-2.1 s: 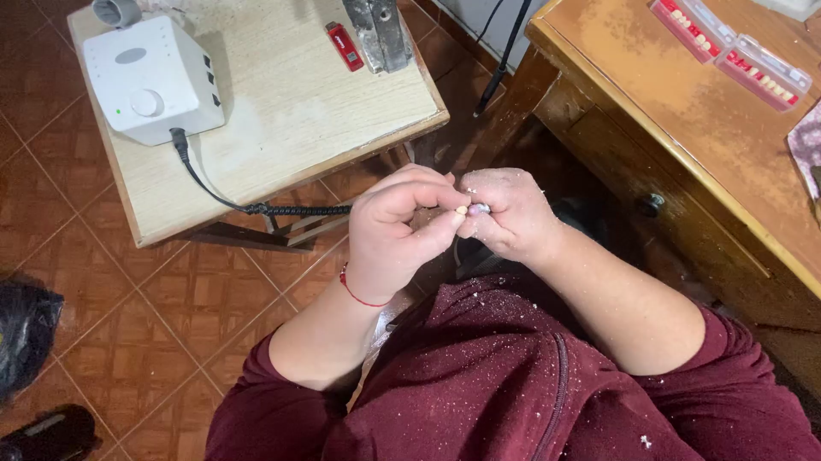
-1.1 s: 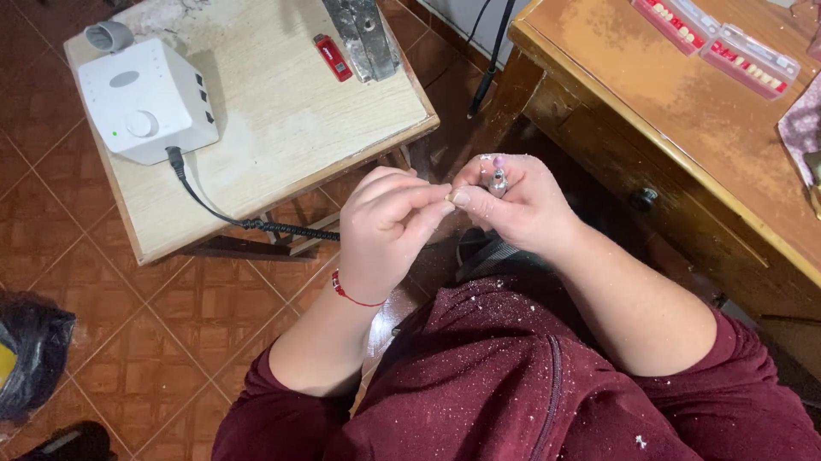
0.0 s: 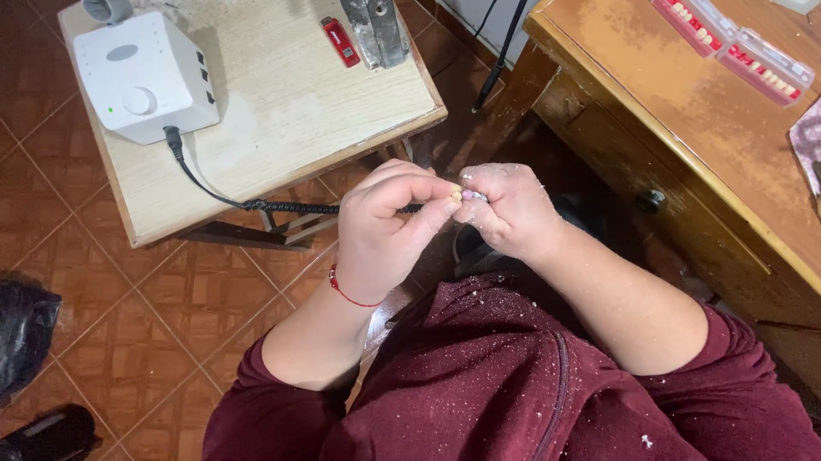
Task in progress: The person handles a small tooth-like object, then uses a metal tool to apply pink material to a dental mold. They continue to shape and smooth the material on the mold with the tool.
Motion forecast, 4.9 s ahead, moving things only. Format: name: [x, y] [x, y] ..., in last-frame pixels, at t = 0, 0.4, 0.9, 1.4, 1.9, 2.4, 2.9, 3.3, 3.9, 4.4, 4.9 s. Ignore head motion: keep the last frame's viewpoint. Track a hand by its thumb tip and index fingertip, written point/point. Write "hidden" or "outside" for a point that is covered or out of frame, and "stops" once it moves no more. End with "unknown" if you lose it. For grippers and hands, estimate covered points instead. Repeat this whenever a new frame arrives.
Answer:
left hand: [454, 203]/[447, 194] [452, 205]/[447, 196] [451, 210]/[450, 204] [456, 208]/[455, 204] [460, 209]/[457, 207] [462, 204]/[458, 195] [464, 204]/[459, 197] [463, 204]/[460, 197] [462, 207]/[461, 202] [463, 207]/[462, 203] [463, 199]/[461, 194]
right hand: [448, 212]/[472, 205] [451, 216]/[479, 203] stops

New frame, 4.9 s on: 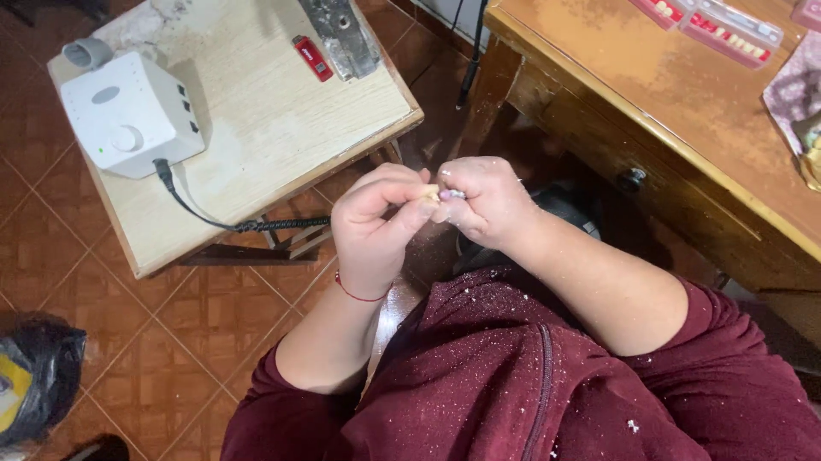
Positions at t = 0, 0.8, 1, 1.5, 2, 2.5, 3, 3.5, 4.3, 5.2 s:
rotary handpiece with pink bur: [463, 196] [463, 197] [463, 199] [463, 197] [478, 179] [468, 182] [468, 188] [470, 193] [462, 193] [326, 145]
left hand: [432, 202]/[428, 197] [435, 205]/[431, 198] [434, 203]/[428, 199] [436, 208]/[432, 205] [429, 192]/[415, 189] [424, 198]/[416, 190] [428, 201]/[421, 179] [418, 208]/[418, 189] [403, 197]/[414, 190] [211, 150]/[214, 152]
right hand: [431, 202]/[457, 199] [429, 217]/[455, 198] [428, 212]/[454, 196] [430, 211]/[458, 196] [440, 187]/[442, 192] [435, 195]/[438, 197] [441, 187]/[431, 190] [435, 196]/[425, 199] [430, 196]/[426, 207] [315, 132]/[314, 115]

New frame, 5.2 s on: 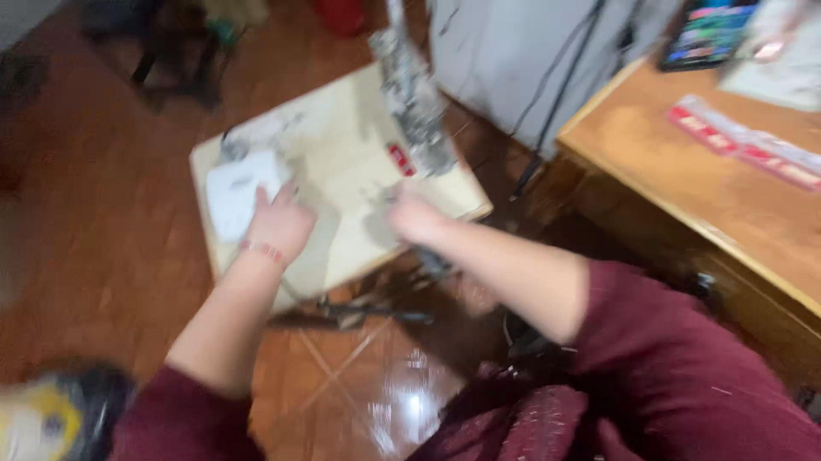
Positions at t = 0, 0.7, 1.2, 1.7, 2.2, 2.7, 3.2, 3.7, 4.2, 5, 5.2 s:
rotary handpiece with pink bur: [413, 237] [533, 189] stops
hinged articulator with dental molds: outside outside outside outside outside [733, 279] [702, 246] [692, 301] [665, 341] [654, 353] [651, 352]
left hand: [301, 222]/[302, 223] [393, 253]/[395, 238] [396, 324]/[390, 317] [760, 196]/[753, 185] outside/[809, 216] outside outside outside outside outside outside
right hand: [392, 213]/[391, 198] [383, 240]/[380, 230] [696, 342]/[681, 316] outside outside outside outside outside outside outside outside

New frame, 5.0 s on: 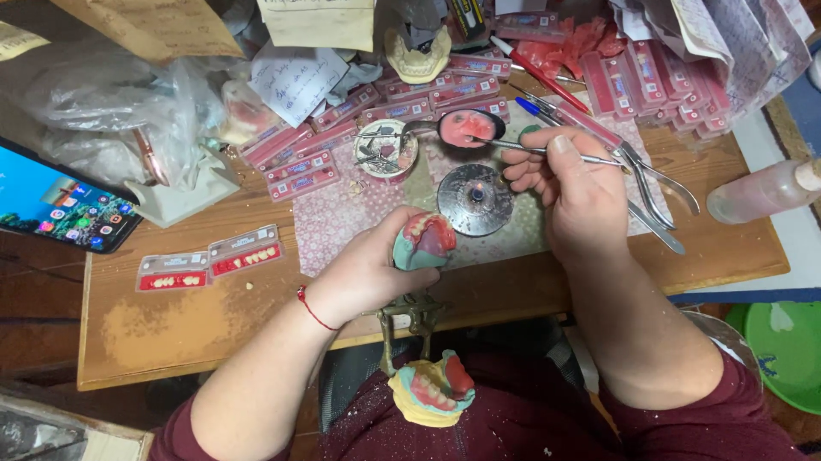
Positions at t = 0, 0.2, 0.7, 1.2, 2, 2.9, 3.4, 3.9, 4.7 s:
metal wax spatula: [552, 152] [547, 151] [541, 193] [544, 196] [469, 293] [457, 305] [461, 312] [545, 181] [573, 233]
hinged articulator with dental molds: [423, 311] [421, 312] [415, 315] [410, 318] [418, 321] [414, 319] [413, 318] [403, 308] [190, 397]
left hand: [436, 278]/[429, 222] [436, 280]/[429, 225] [433, 282]/[426, 227] [429, 288]/[430, 234] [427, 295]/[432, 235] [428, 294]/[434, 237] [428, 292]/[432, 233] [427, 282]/[430, 231] [129, 412]/[96, 369]
right hand: [560, 139]/[532, 140] [560, 137]/[528, 140] [574, 177]/[543, 181] [572, 181]/[540, 185] [470, 279]/[456, 269] [452, 308]/[441, 289] [455, 316]/[442, 298] [552, 233]/[543, 204] [334, 409]/[317, 335]

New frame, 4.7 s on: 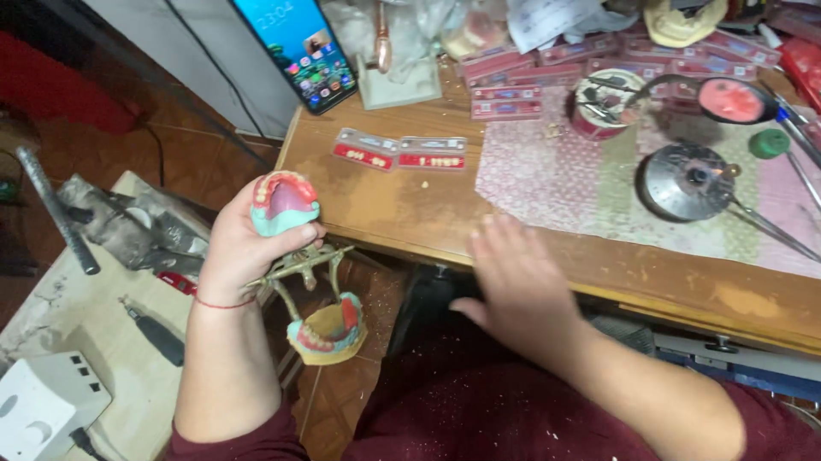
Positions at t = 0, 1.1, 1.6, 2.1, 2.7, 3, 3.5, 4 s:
small artificial tooth: [425, 184] hidden hidden hidden [658, 230] [653, 216] [632, 211] [622, 198]
hinged articulator with dental molds: [303, 266] [295, 277] [336, 272] [417, 269] [526, 243] [522, 248] [522, 254] [524, 255]
left hand: [313, 231]/[302, 187] [314, 248]/[310, 191] [355, 243]/[353, 189] [442, 243]/[450, 192] [561, 242]/[609, 207] [557, 244]/[606, 215] [556, 253]/[607, 218] [562, 251]/[603, 220]
right hand: [459, 308]/[477, 235] [418, 193]/[420, 183] [415, 162]/[425, 167] [561, 175]/[561, 167] [674, 233]/[669, 220] [658, 227]/[666, 215] [635, 221]/[636, 200] [630, 207]/[633, 191]

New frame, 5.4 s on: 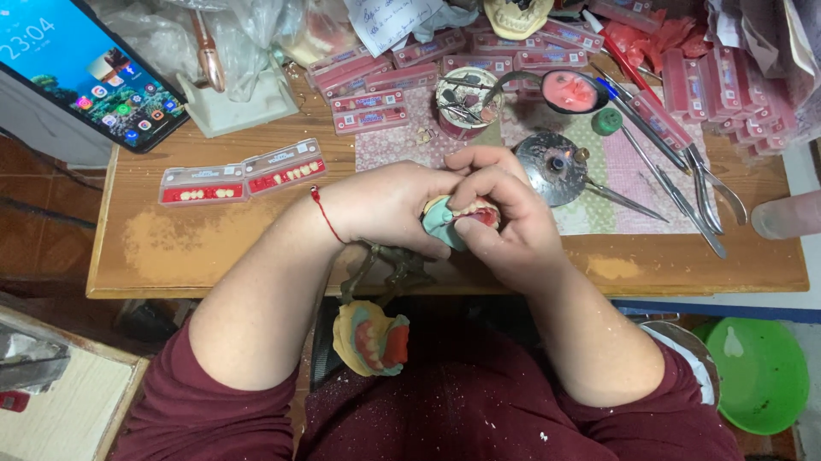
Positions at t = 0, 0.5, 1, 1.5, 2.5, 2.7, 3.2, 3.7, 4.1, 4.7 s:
hinged articulator with dental molds: [404, 271] [409, 273] [409, 271] [407, 271] [423, 198] [448, 230] [462, 249] [469, 236] stops
left hand: [440, 258]/[470, 212] [443, 257]/[466, 215] [449, 254]/[470, 211] [444, 255]/[468, 214] [439, 163]/[436, 79] [430, 192]/[492, 129] [454, 201]/[533, 179] [438, 229]/[463, 181] [447, 236]/[467, 187] [451, 235]/[467, 187]
right hand: [457, 224]/[459, 205] [458, 217]/[458, 208] [457, 217]/[459, 207] [457, 216]/[459, 206] [411, 279]/[509, 177] [434, 311]/[554, 156] [469, 318]/[471, 171] [463, 307]/[477, 172] [450, 303]/[477, 175] [455, 305]/[479, 175]

